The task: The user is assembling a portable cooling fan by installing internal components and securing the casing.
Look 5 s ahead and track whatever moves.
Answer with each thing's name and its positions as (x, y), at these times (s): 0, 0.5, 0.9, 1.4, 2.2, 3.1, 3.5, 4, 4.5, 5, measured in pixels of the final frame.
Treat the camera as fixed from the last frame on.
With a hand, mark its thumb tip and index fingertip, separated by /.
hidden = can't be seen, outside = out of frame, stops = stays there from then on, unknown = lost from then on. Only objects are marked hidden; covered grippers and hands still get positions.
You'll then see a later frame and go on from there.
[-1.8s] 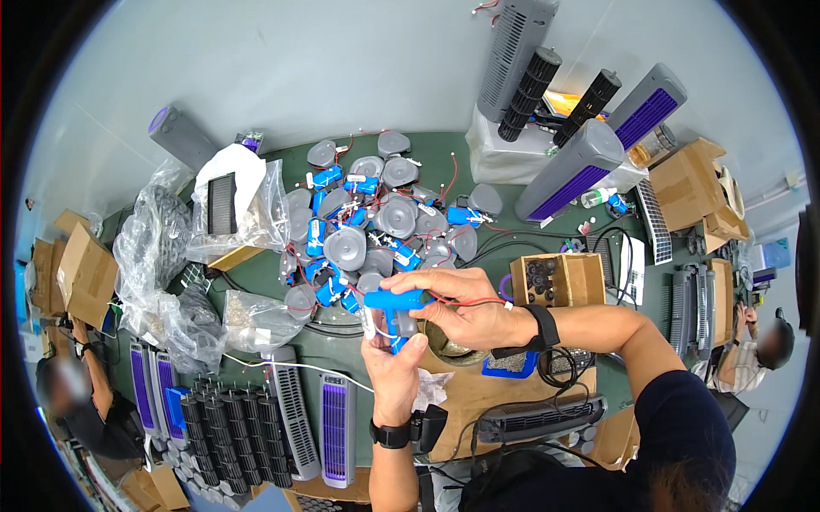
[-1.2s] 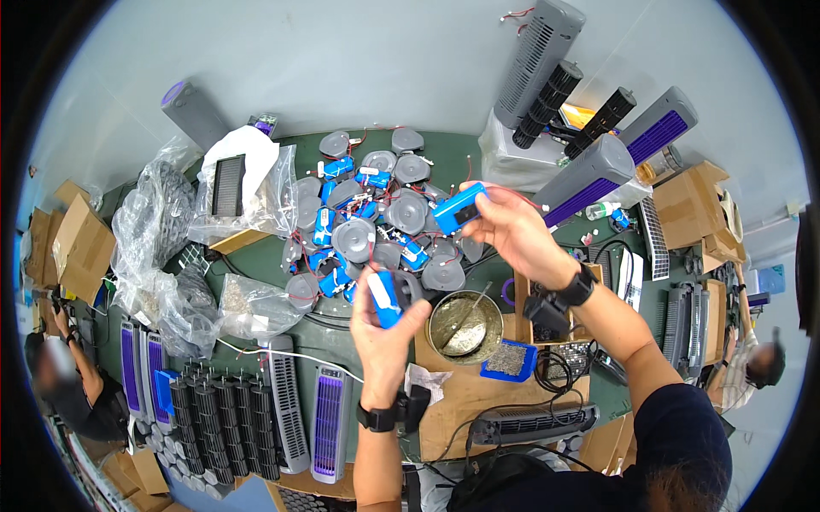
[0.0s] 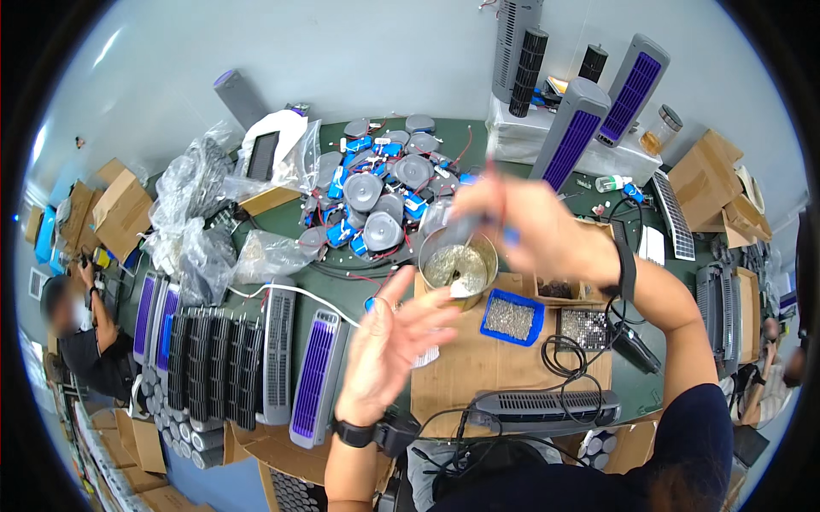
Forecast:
blue battery pack: (509, 234) (624, 400) (638, 379) (607, 374) (579, 364) (589, 382) (631, 430) (570, 428) (546, 442) (557, 424)
gray fan end cap: (442, 218) (427, 447) (452, 446) (498, 430) (494, 421) (540, 438) (470, 478) (481, 452) (499, 451) (521, 428)
left hand: (382, 297)/(423, 271) (414, 433)/(408, 407) (446, 431)/(444, 414) (493, 427)/(493, 417) (490, 419)/(487, 407) (532, 433)/(540, 413) (462, 469)/(468, 464) (472, 448)/(472, 407) (429, 427)/(476, 421) (511, 431)/(497, 405)
right hand: (476, 236)/(455, 211) (635, 386)/(621, 374) (644, 383)/(646, 366) (598, 380)/(617, 367) (583, 371)/(576, 348) (602, 382)/(590, 363) (648, 433)/(638, 417) (595, 428)/(582, 398) (567, 447)/(560, 423) (575, 432)/(574, 408)

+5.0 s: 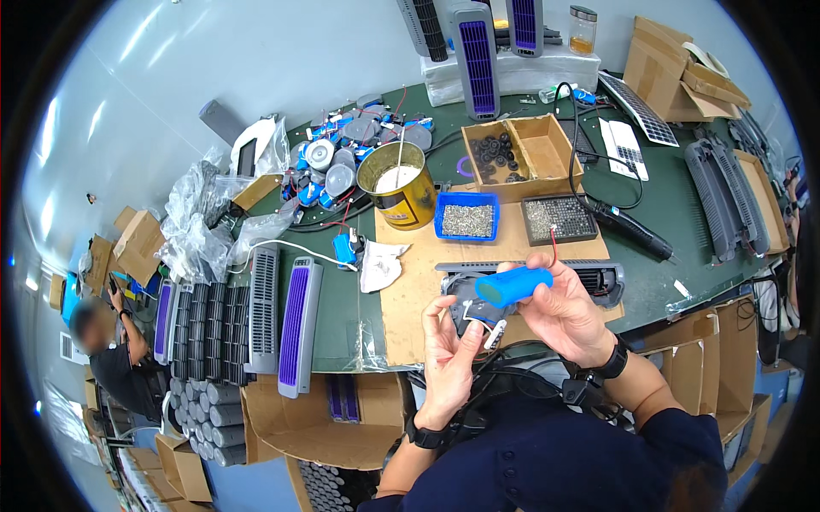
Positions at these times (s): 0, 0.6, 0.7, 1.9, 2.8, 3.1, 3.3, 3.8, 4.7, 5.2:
blue battery pack: (514, 285) (491, 299) (489, 302) (482, 300) (475, 306) (474, 318) (471, 321) (451, 307) (462, 312) (464, 310)
gray fan end cap: (477, 307) (459, 307) (457, 308) (467, 308) (468, 306) (469, 309) (466, 314) (458, 316) (465, 320) (468, 318)
left hand: (478, 325)/(453, 296) (447, 299)/(454, 296) (451, 300)/(457, 296) (488, 317)/(468, 280) (468, 308)/(464, 287) (470, 319)/(464, 303) (474, 322)/(460, 309) (424, 295)/(455, 281) (479, 332)/(456, 289) (479, 317)/(455, 292)
right hand: (542, 292)/(529, 261) (514, 307)/(506, 272) (512, 312)/(503, 276) (495, 326)/(501, 301) (510, 317)/(486, 308) (493, 325)/(479, 297) (486, 320)/(477, 299) (498, 323)/(507, 293) (497, 364)/(489, 361) (497, 374)/(488, 364)

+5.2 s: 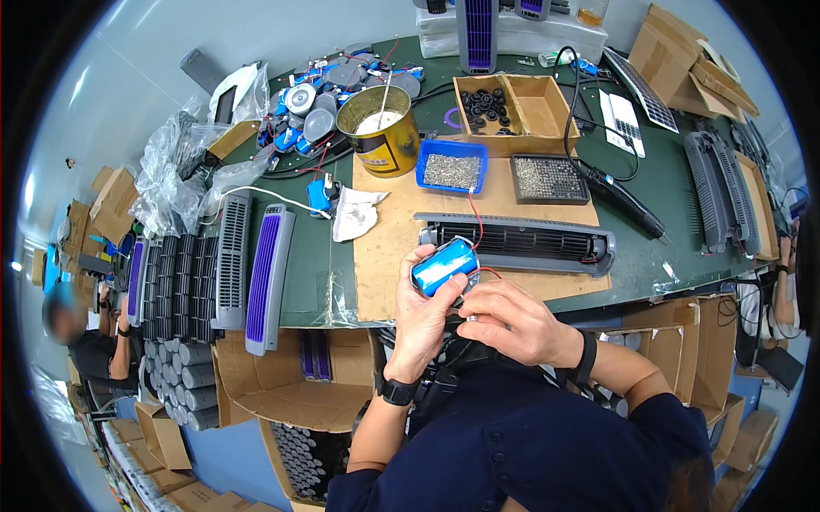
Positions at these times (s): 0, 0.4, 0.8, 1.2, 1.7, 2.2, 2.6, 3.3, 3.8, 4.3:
blue battery pack: (443, 266) (389, 258) (378, 246) (395, 224) (400, 217) (398, 212) (403, 218) (404, 219) (368, 225) (304, 233)
gray fan end cap: (447, 275) (400, 269) (390, 253) (402, 232) (398, 221) (399, 219) (399, 218) (403, 224) (370, 230) (300, 241)
gray tower fan housing with black rotor: (516, 244) (504, 243) (517, 255) (504, 273) stops
left hand: (459, 275)/(434, 247) (388, 270)/(376, 245) (378, 255)/(367, 235) (396, 232)/(382, 216) (407, 226)/(379, 203) (404, 224)/(382, 198) (419, 233)/(382, 193) (411, 231)/(391, 199) (388, 243)/(354, 204) (324, 235)/(293, 225)
right hand: (477, 338)/(468, 326) (507, 235)/(500, 208) (519, 239)/(525, 230) (443, 244)/(415, 233) (425, 233)/(401, 222) (422, 242)/(410, 241) (426, 231)/(406, 223) (431, 231)/(416, 228) (434, 219)/(445, 221) (348, 264)/(335, 243)

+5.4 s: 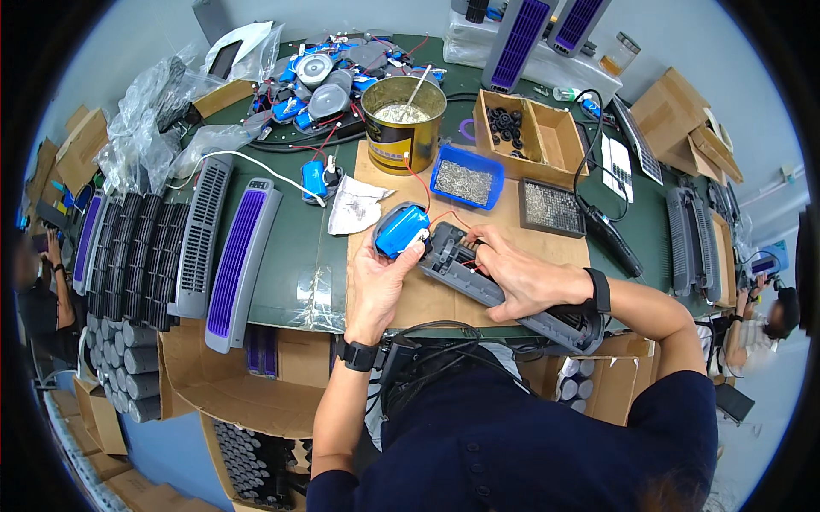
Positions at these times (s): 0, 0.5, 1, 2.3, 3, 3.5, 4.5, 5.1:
blue battery pack: (402, 230) (409, 242) (407, 240) (409, 240) (409, 239) (413, 241) (424, 251) (428, 262)
gray fan end cap: (398, 230) (403, 239) (402, 237) (402, 238) (402, 238) (404, 239) (414, 251) (418, 266)
left hand: (423, 245)/(405, 218) (426, 256)/(405, 229) (427, 251)/(404, 225) (426, 251)/(399, 223) (426, 250)/(399, 225) (427, 253)/(403, 225) (431, 273)/(432, 220) (454, 322)/(432, 225)
right hand: (491, 308)/(492, 270) (430, 246)/(461, 240) (442, 223)/(465, 228) (434, 228)/(458, 224) (458, 219)/(461, 215) (444, 228)/(463, 226) (456, 304)/(445, 260) (454, 313)/(443, 272)

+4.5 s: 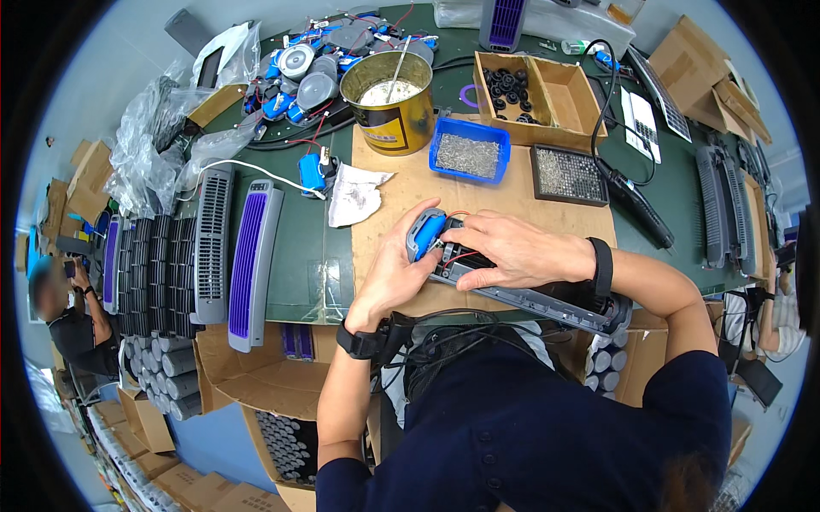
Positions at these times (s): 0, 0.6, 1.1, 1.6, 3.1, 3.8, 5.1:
blue battery pack: (429, 234) (434, 245) (435, 249) (441, 249) hidden hidden hidden
gray fan end cap: (420, 234) (424, 250) (427, 254) (432, 256) (695, 246) (565, 221) (551, 252)
gray tower fan housing with black rotor: (528, 282) (528, 284) (527, 284) (530, 285) (625, 235) (551, 208) (472, 251)
black electric screwdriver: (639, 207) (639, 207) (639, 207) (639, 207) hidden (618, 203) (629, 128)
left hand: (440, 255)/(436, 199) (465, 308)/(437, 204) (466, 308)/(441, 213) (470, 309)/(445, 216) (655, 276)/(697, 157) (544, 255)/(585, 174) (526, 287)/(565, 230)
right hand: (464, 290)/(453, 242) (464, 298)/(451, 255) (464, 298)/(453, 260) (467, 301)/(453, 278) (716, 235)/(681, 164) (627, 229)/(637, 204) (672, 135)/(606, 111)

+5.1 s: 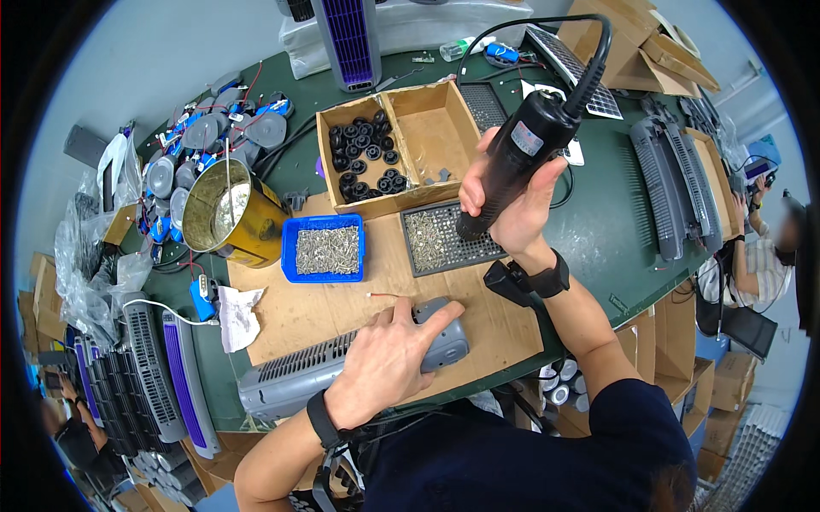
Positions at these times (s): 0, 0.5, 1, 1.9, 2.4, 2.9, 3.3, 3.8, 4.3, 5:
gray fan end cap: (445, 333) (446, 332) (450, 330) (450, 328) (433, 335) (376, 403) (403, 410) (405, 419) (407, 423) (390, 329)
gray tower fan housing with black rotor: (348, 362) (348, 363) (349, 364) (344, 364) (339, 374) (352, 432) (346, 442) (346, 448) (347, 450) (308, 383)
black electric screwdriver: (519, 156) (518, 168) (595, 268) (550, 366) (522, 160) (499, 156) (571, 178) (533, 294) (511, 314) (595, 284)
left hand: (425, 373)/(456, 307) (425, 373)/(456, 306) (428, 363)/(454, 302) (431, 352)/(453, 303) (404, 376)/(410, 293) (388, 438)/(345, 369) (399, 441)/(374, 379) (401, 446)/(379, 389) (401, 453)/(375, 393) (384, 365)/(367, 303)
right hand: (577, 165)/(477, 148) (581, 188)/(468, 153) (711, 281)/(575, 200) (628, 334)/(482, 309) (589, 153)/(483, 132) (556, 154)/(461, 146) (665, 184)/(534, 117) (651, 223)/(522, 208) (651, 245)/(492, 228) (714, 264)/(612, 191)

